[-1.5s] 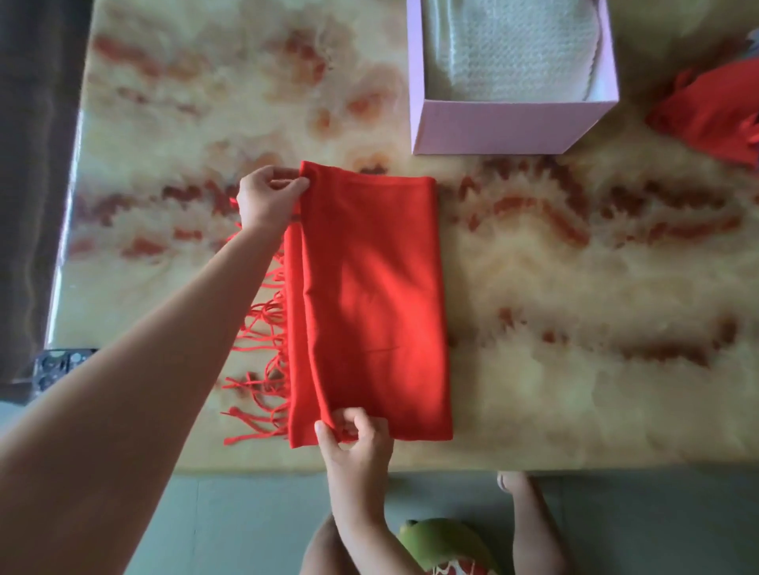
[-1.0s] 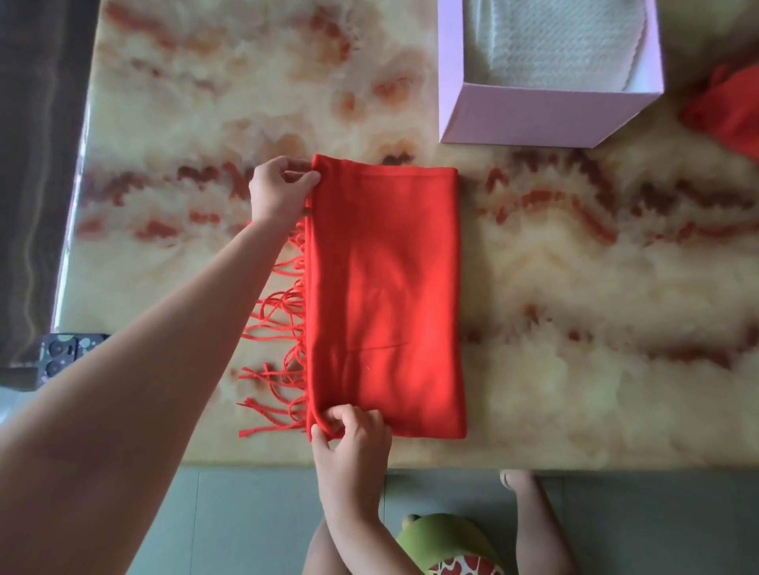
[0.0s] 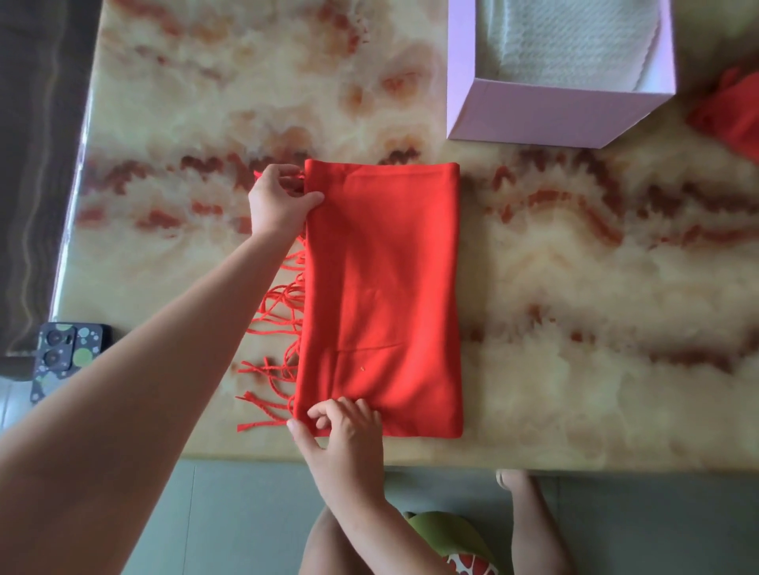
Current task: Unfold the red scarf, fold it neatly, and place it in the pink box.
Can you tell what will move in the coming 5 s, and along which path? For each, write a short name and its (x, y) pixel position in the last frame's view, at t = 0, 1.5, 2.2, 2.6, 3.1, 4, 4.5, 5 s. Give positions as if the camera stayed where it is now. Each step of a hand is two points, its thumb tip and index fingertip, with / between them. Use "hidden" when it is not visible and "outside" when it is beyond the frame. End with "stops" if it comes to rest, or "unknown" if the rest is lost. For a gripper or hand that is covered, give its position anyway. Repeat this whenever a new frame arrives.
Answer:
red fringed scarf: (379, 299) (381, 294) (382, 293) (382, 293) (376, 294) (378, 298) (378, 298) (383, 231)
left hand: (320, 192)/(294, 168) (369, 293)/(345, 244) (367, 363)/(365, 348) (361, 368)/(354, 368) (322, 396)/(292, 384) (327, 395)/(293, 378) (323, 420)/(333, 393) (319, 252)/(310, 217)
right hand: (288, 419)/(306, 420) (424, 242)/(435, 193) (416, 320)/(411, 284) (426, 362)/(414, 314) (441, 405)/(467, 379) (443, 411)/(457, 409) (451, 412)/(441, 375) (460, 273)/(459, 230)

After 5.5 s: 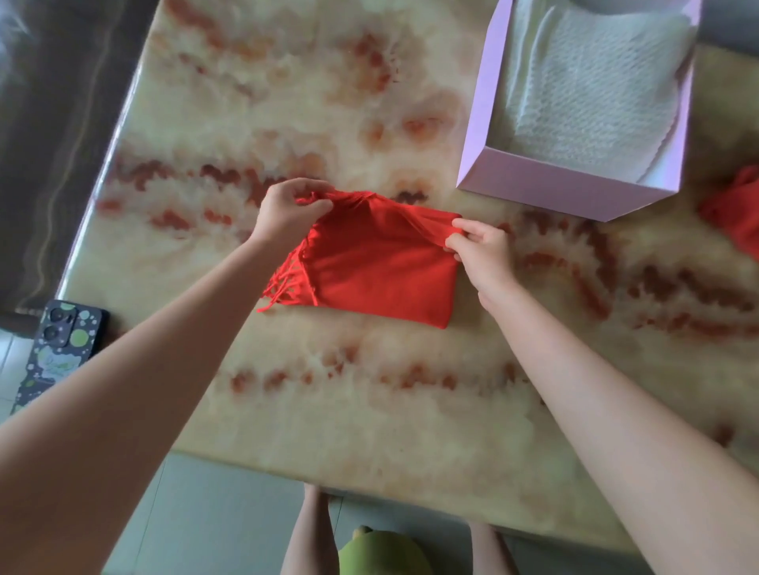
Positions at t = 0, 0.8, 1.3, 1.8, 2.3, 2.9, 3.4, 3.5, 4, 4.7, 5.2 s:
red fringed scarf: (377, 258) (377, 253) (377, 253) (380, 251) (382, 253) (378, 254) (378, 258) (378, 259) (378, 273) (382, 269) (411, 239)
left hand: (330, 207)/(332, 187) (302, 278)/(284, 243) (280, 250)/(302, 218) (353, 237)/(339, 188) (325, 251)/(301, 198) (321, 249)/(303, 218) (328, 264)/(334, 221) (328, 263)/(336, 231) (326, 276)/(323, 247) (338, 272)/(340, 219) (362, 243)/(369, 178)
right hand: (447, 237)/(450, 222) (427, 300)/(458, 279) (436, 290)/(459, 260) (405, 259)/(425, 213) (432, 267)/(458, 221) (431, 273)/(452, 241) (433, 280)/(436, 230) (434, 281)/(436, 232) (433, 292)/(433, 246) (434, 290)/(439, 235) (473, 264)/(491, 194)

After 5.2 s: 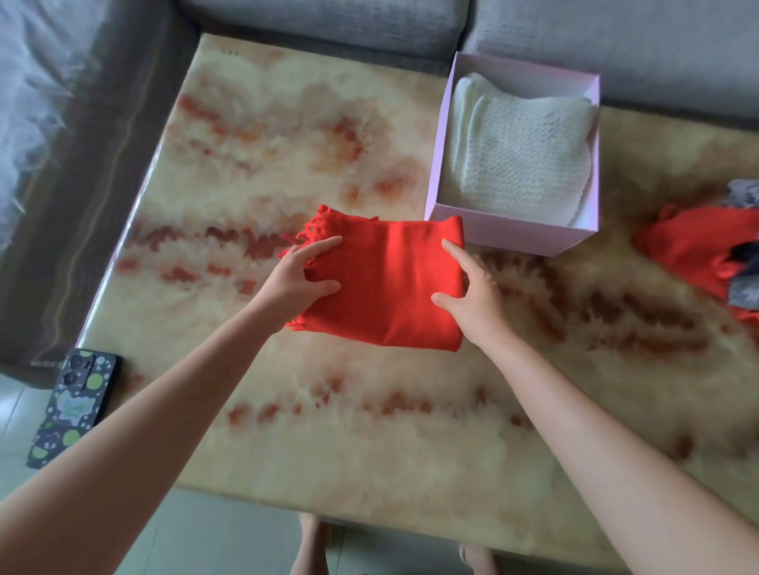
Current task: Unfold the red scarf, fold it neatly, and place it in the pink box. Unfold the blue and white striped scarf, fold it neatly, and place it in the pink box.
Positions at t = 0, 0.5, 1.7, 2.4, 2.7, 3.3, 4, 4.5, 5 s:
red fringed scarf: (379, 281) (526, 138) (522, 147) (517, 153) (526, 145) (519, 150) stops
blue and white striped scarf: (745, 255) (745, 255) (745, 255) (745, 255) (745, 255) (745, 255) (745, 255) (745, 255) outside
left hand: (338, 286)/(342, 234) (471, 141)/(474, 75) (505, 168)/(495, 118) (499, 134)/(473, 92) (497, 156)/(487, 111) (479, 187)/(480, 138) (530, 203)/(544, 151) (695, 289)/(705, 278) outside
right hand: (432, 299)/(442, 241) (574, 167)/(603, 96) (545, 191)/(580, 107) (536, 208)/(565, 111) (536, 180)/(565, 85) (534, 208)/(572, 134) (590, 233)/(628, 179) outside outside

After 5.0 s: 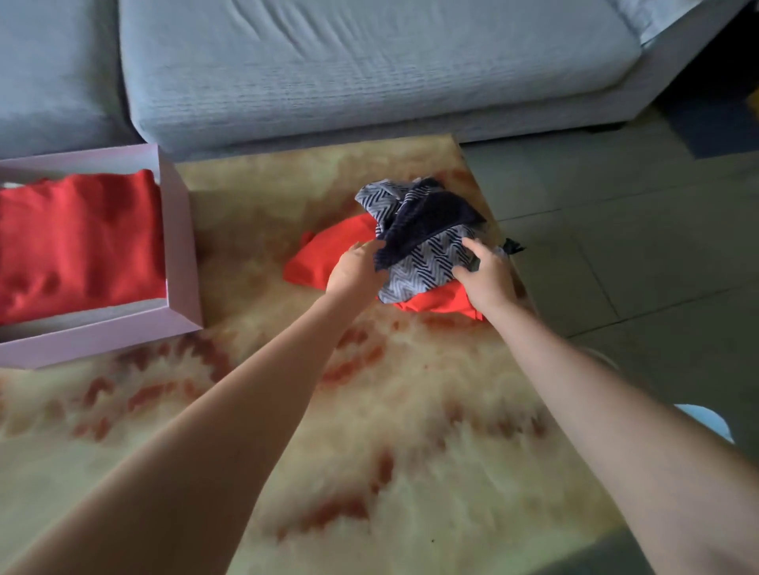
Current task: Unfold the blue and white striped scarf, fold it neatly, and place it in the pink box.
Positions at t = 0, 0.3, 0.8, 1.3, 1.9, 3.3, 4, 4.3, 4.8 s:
blue and white striped scarf: (425, 235) (423, 237) (408, 256) (324, 362) (249, 397) (203, 476) (194, 492) stops
left hand: (380, 271)/(383, 243) (394, 260)/(391, 236) (340, 289)/(346, 285) (160, 452)/(172, 451) outside outside outside outside outside
right hand: (456, 265)/(463, 238) (450, 269)/(456, 251) (414, 325)/(422, 330) (275, 461)/(277, 441) (196, 531)/(189, 533) outside outside outside outside

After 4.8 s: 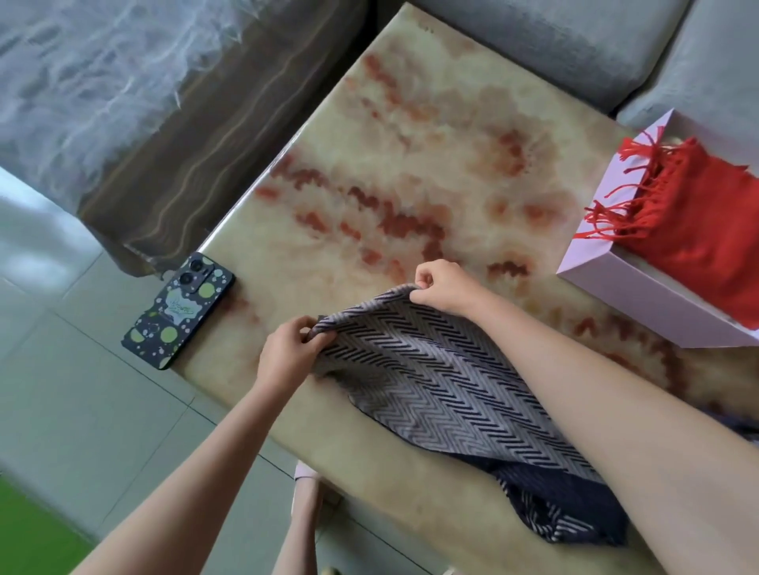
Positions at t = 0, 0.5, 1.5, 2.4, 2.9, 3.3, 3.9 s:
blue and white striped scarf: (486, 415) (471, 395) (432, 355) (408, 349) (408, 349) (414, 363) (403, 354)
left hand: (331, 331)/(325, 333) (290, 311)/(286, 314) (224, 305)/(219, 302) (198, 291)/(184, 268) (381, 380)/(383, 362) (389, 419)/(392, 402) (366, 426)/(364, 424)
right hand: (414, 296)/(426, 294) (365, 265)/(382, 260) (336, 200)/(311, 188) (323, 205)/(319, 187) (440, 316)/(462, 316) (427, 319)/(451, 322) (466, 277)/(464, 281)

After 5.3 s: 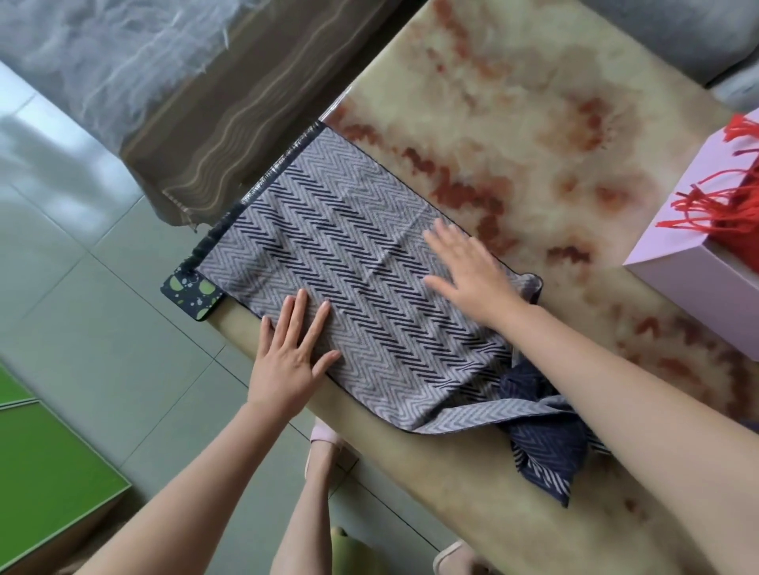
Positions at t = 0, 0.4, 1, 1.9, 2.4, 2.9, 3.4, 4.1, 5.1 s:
blue and white striped scarf: (409, 332) (402, 325) (426, 332) (564, 407) (578, 419) (587, 431) (603, 425) (605, 428) (640, 454)
left hand: (336, 349)/(321, 302) (307, 332)/(284, 284) (362, 320)/(355, 281) (559, 434)/(567, 424) (578, 500)/(563, 497) (565, 512)/(555, 498) (620, 418)/(594, 370) (619, 374)/(610, 367) (705, 392)/(684, 388)
right hand: (423, 274)/(428, 226) (408, 303)/(418, 239) (464, 286)/(474, 246) (683, 408)/(682, 413) outside/(748, 356) outside (622, 476)/(628, 473) (594, 500)/(596, 502) (609, 539)/(620, 559)

